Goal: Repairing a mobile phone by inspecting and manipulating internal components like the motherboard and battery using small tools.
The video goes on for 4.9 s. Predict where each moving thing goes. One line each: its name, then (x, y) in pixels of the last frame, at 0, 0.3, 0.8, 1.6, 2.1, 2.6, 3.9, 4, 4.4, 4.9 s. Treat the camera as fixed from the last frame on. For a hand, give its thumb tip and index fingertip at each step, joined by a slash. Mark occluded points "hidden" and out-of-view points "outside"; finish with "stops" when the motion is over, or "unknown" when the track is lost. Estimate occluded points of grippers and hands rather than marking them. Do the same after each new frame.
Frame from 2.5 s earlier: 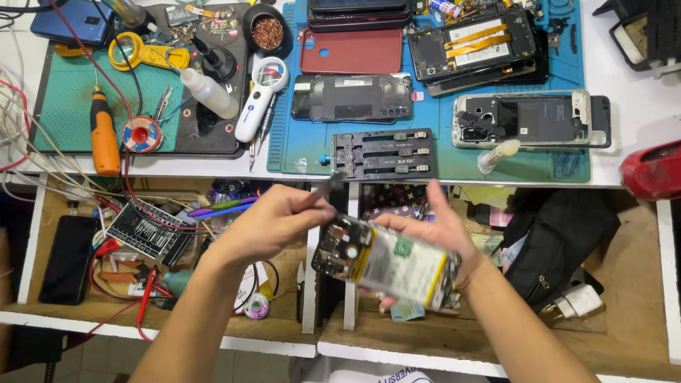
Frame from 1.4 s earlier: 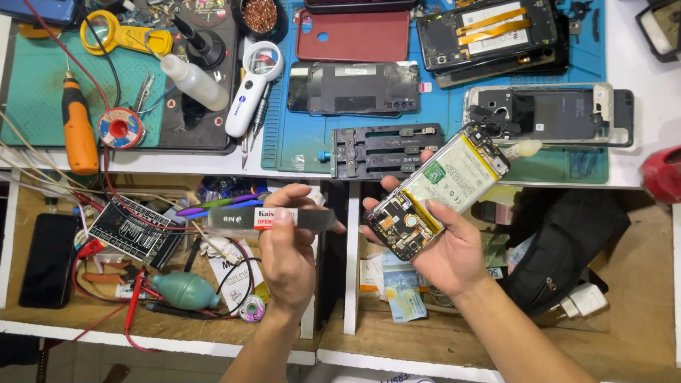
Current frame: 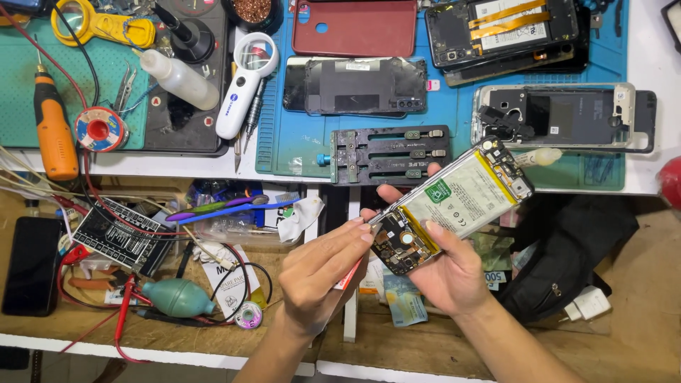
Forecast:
opened phone with exposed yellow-edged battery: (451, 205) (453, 208) (453, 211) (443, 211) (442, 210) (435, 213) (422, 217) stops
flat metal pry tool with red and white label: (350, 272) (350, 281) (361, 289) (319, 239) (320, 233) (314, 225) (315, 227) (315, 229) (316, 233) (315, 237)
left hand: (371, 251)/(372, 238) (369, 261)/(372, 245) (364, 299)/(376, 248) (355, 237)/(362, 223) (351, 231)/(355, 227) (348, 230)/(350, 224) (352, 233)/(352, 230) (353, 235)/(354, 231) (352, 239)/(354, 237) (351, 243)/(355, 245)
right hand: (429, 226)/(428, 170) (429, 230)/(430, 174) (427, 233)/(428, 176) (426, 232)/(422, 174) (427, 232)/(414, 176) (423, 231)/(410, 176) (419, 233)/(402, 179) stops

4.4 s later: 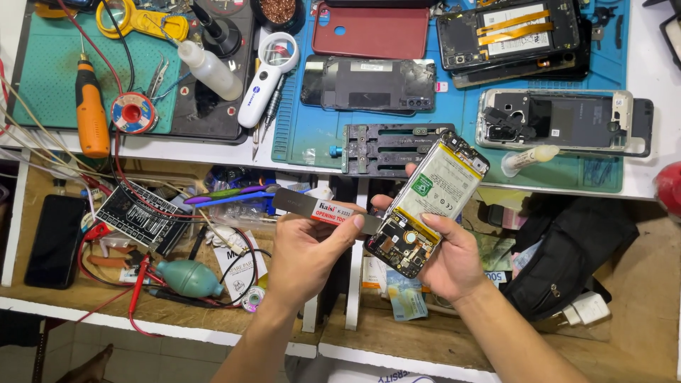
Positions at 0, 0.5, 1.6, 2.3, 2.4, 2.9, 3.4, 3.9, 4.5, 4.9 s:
opened phone with exposed yellow-edged battery: (428, 204) (427, 206) (429, 203) (448, 198) (451, 198) (461, 204) (482, 221) (437, 221) (396, 238) (395, 233)
flat metal pry tool with red and white label: (327, 211) (327, 212) (328, 205) (362, 270) (342, 264) (289, 140) stops
left hand: (360, 217)/(362, 217) (359, 219)/(363, 222) (361, 216)/(359, 207) (371, 243)/(382, 237) (365, 240)/(369, 236) (288, 154)/(271, 111) (428, 282)/(430, 249) (394, 234)/(394, 234) (370, 231)/(353, 200) (373, 234)/(372, 217)
right hand: (425, 219)/(410, 170) (426, 221)/(410, 170) (422, 219)/(409, 169) (432, 213)/(405, 176) (433, 212)/(411, 178) (462, 213)/(431, 165) (475, 240)/(503, 180) (401, 270)/(463, 193) (393, 252)/(372, 230) (392, 250)/(377, 224)

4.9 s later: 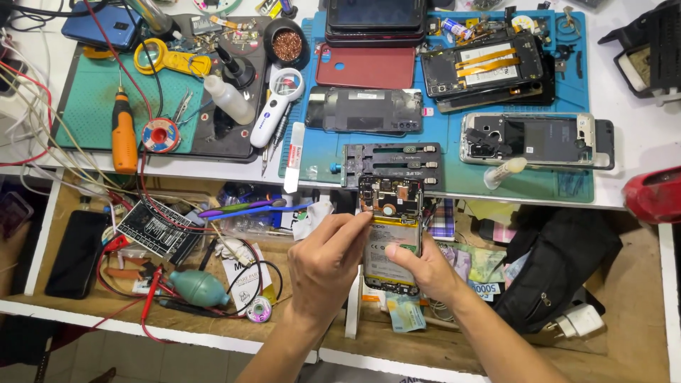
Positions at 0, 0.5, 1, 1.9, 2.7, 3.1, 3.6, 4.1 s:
opened phone with exposed yellow-edged battery: (390, 235) (391, 235) (388, 238) (384, 242) (380, 245) (379, 247) (383, 243) (393, 229)
left hand: (368, 226)/(367, 212) (382, 234)/(373, 239) (374, 226)/(374, 215) (371, 225)/(373, 217) (366, 227)/(372, 222) (363, 227)/(367, 221) (364, 227)/(372, 217) (401, 254)/(403, 235)
right hand: (388, 249)/(375, 228) (393, 247)/(371, 231) (398, 251)/(374, 232) (390, 255)/(369, 235) (385, 265)/(365, 248) (380, 269)/(356, 253) (387, 263)/(364, 240) (436, 226)/(367, 212)

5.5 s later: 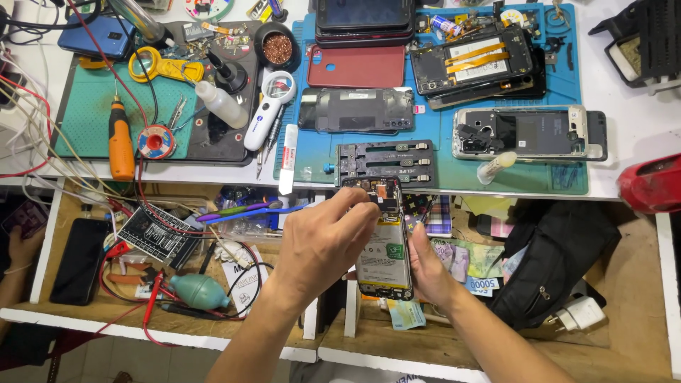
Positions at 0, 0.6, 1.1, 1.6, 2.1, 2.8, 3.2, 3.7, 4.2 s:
left hand: (370, 212)/(377, 213) (363, 219)/(377, 207) (369, 215)/(369, 215) (365, 212)/(372, 212) (381, 230)/(383, 208) (384, 215)/(380, 212) (368, 217)/(382, 209) (379, 215)/(379, 212) (369, 212)/(374, 216)
right hand: (420, 217)/(369, 218) (428, 203)/(392, 203) (429, 203)/(393, 203) (421, 222)/(368, 215) (423, 226)/(368, 217) (417, 224)/(360, 232) (415, 225)/(364, 217) (412, 227)/(359, 224) (412, 225)/(359, 231)

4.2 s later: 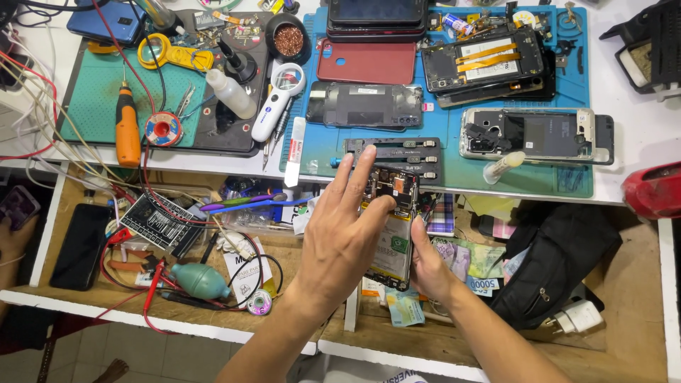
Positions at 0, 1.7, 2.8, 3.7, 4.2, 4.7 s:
opened phone with exposed yellow-edged battery: (389, 229) (396, 146) (380, 226) (460, 195) (465, 197) (489, 195)
flat metal pry tool with red and white label: (295, 152) hidden hidden (291, 145) (314, 159) (334, 202)
right hand: (419, 219)/(364, 225) (473, 182)/(425, 169) (468, 176)/(378, 198) (518, 189)/(459, 144) (528, 194)/(459, 145) (552, 201)/(489, 143)

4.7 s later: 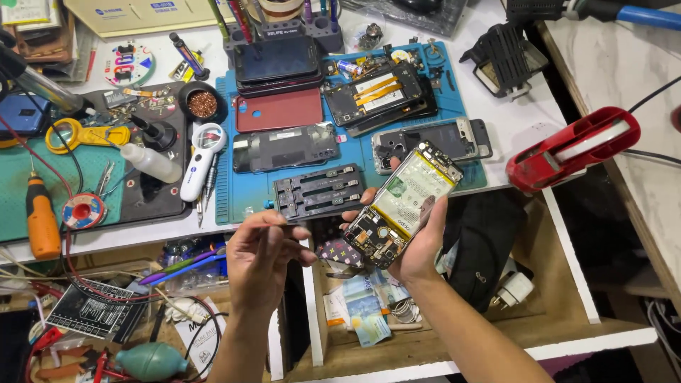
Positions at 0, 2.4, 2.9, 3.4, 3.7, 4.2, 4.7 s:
opened phone with exposed yellow-edged battery: (403, 205) hidden hidden (373, 214) (398, 210) (374, 214) (370, 218)
flat metal pry tool with red and white label: (270, 245) hidden hidden hidden (282, 254) (293, 281) (270, 277)
right hand: (449, 199)/(393, 162) outside outside outside (392, 220)/(387, 183) (359, 227)/(355, 188) (353, 237)/(351, 196)

